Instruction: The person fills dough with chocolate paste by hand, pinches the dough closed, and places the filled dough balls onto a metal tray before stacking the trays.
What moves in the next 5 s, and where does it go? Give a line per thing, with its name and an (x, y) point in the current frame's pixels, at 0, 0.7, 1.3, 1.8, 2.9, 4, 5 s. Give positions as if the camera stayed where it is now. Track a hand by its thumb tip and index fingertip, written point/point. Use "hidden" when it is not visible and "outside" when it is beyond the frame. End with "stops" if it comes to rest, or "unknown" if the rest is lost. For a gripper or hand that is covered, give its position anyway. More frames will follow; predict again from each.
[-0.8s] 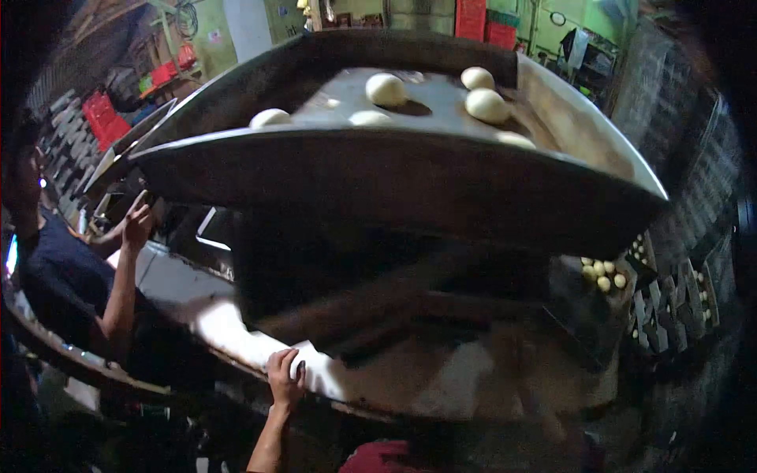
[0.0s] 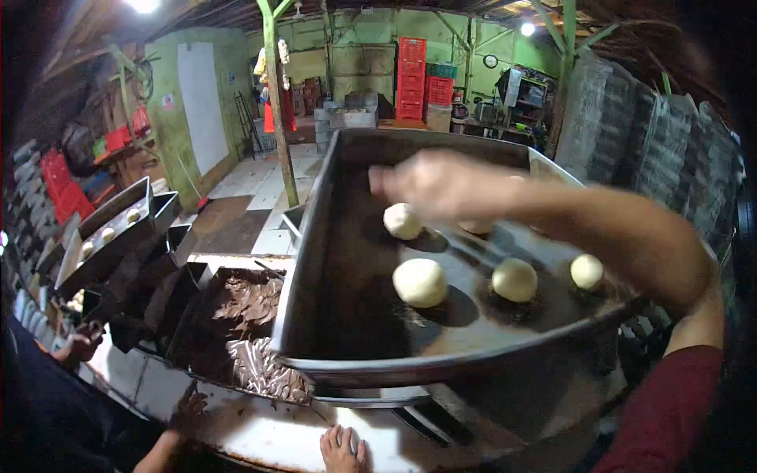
pale dough piece: hidden (598, 304) outside outside (212, 416) outside hidden
left hand: (364, 440)/(351, 428) outside/(452, 471) outside outside (203, 429)/(204, 401) outside (385, 442)/(380, 432)
right hand: (383, 152)/(392, 164) (596, 291)/(596, 292) outside (302, 439)/(302, 435) (307, 409)/(305, 405) outside (548, 425)/(546, 417)

